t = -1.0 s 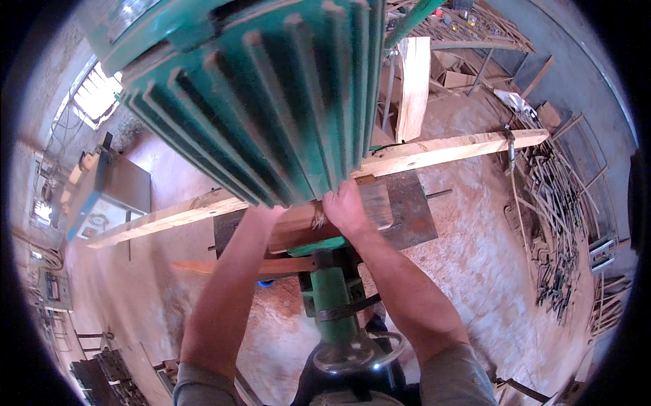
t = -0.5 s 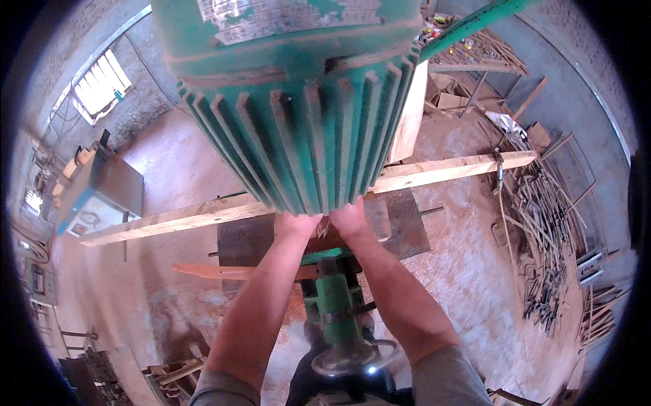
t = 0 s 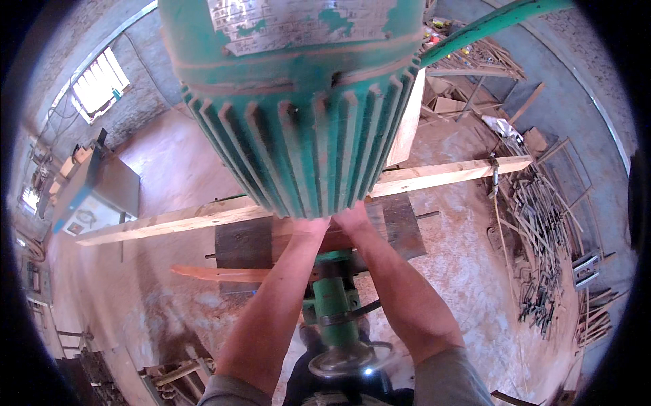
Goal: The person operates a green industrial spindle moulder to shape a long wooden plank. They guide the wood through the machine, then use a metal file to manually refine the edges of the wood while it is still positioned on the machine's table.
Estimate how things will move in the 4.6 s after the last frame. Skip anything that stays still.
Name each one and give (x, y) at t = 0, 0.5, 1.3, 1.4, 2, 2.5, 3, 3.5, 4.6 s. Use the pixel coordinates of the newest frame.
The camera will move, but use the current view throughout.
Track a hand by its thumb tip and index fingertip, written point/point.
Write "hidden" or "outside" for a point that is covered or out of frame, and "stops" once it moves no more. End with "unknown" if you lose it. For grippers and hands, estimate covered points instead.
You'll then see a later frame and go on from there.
thin pale cord: (321, 232) (324, 233) (322, 220) (327, 215) hidden hidden (318, 214) (322, 213) (329, 217)
left hand: (330, 190)/(319, 173) (297, 190)/(299, 177) (290, 187)/(290, 174) (290, 188)/(288, 174) (300, 188)/(298, 175) (307, 187)/(305, 176) (301, 183)/(297, 169) (310, 193)/(307, 182) (271, 173)/(285, 161)
right hand: (324, 194)/(325, 179) (329, 197)/(328, 188) (330, 177)/(326, 175) (339, 173)/(334, 175) (331, 197)/(330, 194) (329, 192)/(332, 183) (319, 180)/(319, 176) (321, 177)/(324, 163) (325, 190)/(325, 183)

